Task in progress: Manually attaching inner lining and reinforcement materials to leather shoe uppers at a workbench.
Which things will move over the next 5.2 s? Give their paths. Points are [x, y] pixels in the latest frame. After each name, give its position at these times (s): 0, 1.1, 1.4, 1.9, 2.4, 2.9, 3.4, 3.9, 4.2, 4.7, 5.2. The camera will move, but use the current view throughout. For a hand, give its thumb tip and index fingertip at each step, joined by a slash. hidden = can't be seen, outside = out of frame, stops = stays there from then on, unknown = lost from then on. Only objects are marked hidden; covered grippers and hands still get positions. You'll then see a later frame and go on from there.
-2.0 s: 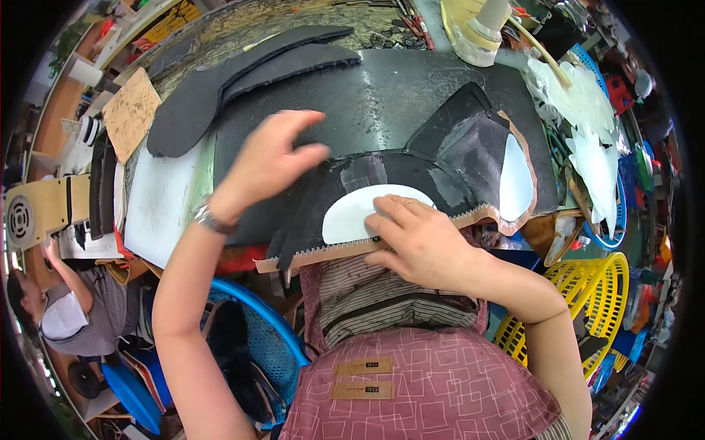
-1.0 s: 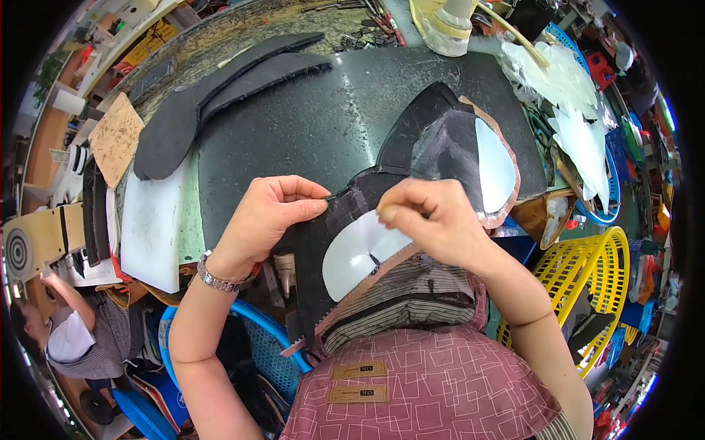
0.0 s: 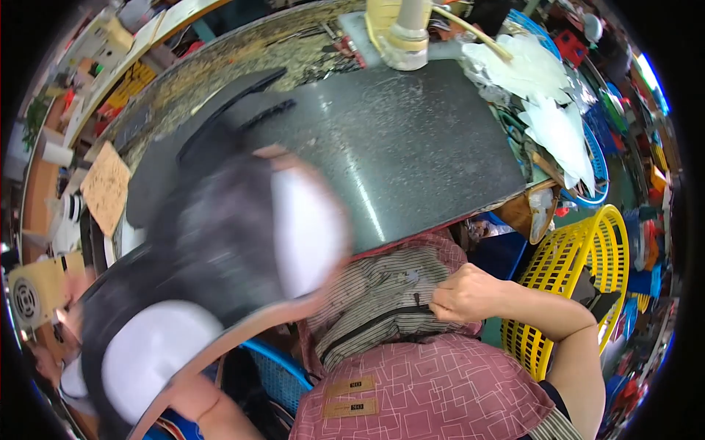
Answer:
black leather shoe upper with tan trim: [198, 264] [285, 187] [285, 187] [285, 187] [285, 187] [285, 187] [285, 187] [292, 196] [353, 172] [366, 149] [364, 156]
small metal buckle: hidden [310, 104] [345, 156] [371, 251] [370, 265] [380, 237] [368, 252] [339, 222] [406, 204] [394, 185] [391, 199]
left hand: [129, 308]/[130, 279] [295, 112]/[301, 104] [330, 158]/[334, 161] [350, 242]/[354, 249] [365, 272]/[360, 270] [359, 247]/[375, 238] [347, 250]/[361, 251] [305, 169]/[300, 147] [335, 169]/[330, 165] [366, 176]/[363, 149] [360, 200]/[363, 171]
right hand: [437, 303]/[452, 299] [326, 105]/[325, 99] [350, 171]/[349, 152] [371, 262]/[380, 243] [372, 282]/[374, 267] [384, 245]/[384, 235] [370, 268]/[372, 254] [345, 225]/[346, 219] [395, 212]/[395, 203] [410, 192]/[402, 179] [407, 200]/[398, 191]

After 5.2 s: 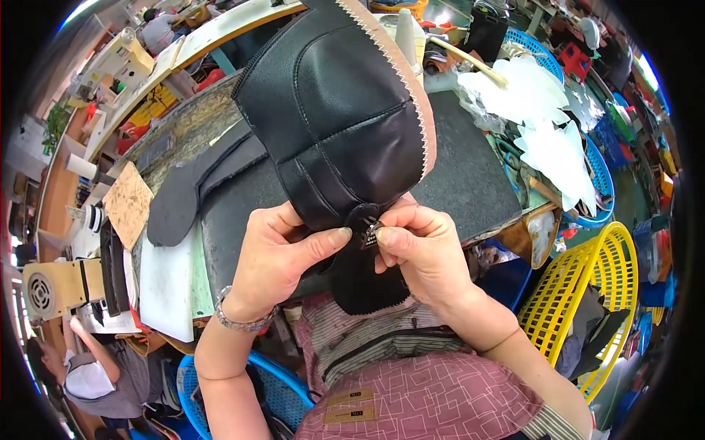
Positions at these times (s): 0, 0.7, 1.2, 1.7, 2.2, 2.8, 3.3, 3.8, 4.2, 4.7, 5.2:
black leather shoe upper with tan trim: [355, 192] [359, 202] [352, 193] [282, 171] [327, 215] [337, 236] [339, 241] [339, 242] [338, 240] [336, 244] [339, 239]
small metal buckle: [371, 232] [372, 213] [365, 215] hidden hidden hidden hidden hidden hidden hidden hidden
left hand: [343, 233]/[347, 208] [348, 217]/[357, 201] [362, 229]/[359, 204] [303, 214]/[304, 200] [348, 244]/[349, 234] [354, 271]/[359, 254] [356, 273]/[358, 258] [355, 272]/[358, 257] [355, 273]/[357, 254] [351, 278]/[356, 255] [355, 282]/[357, 255]
right hand: [384, 233]/[378, 225] [388, 208]/[376, 213] [365, 214]/[371, 219] [349, 194]/[337, 160] [392, 240]/[377, 221] [406, 268]/[375, 253] [400, 264]/[372, 245] [405, 265]/[378, 246] [403, 267]/[369, 247] [404, 273]/[368, 251] [402, 273]/[372, 248]

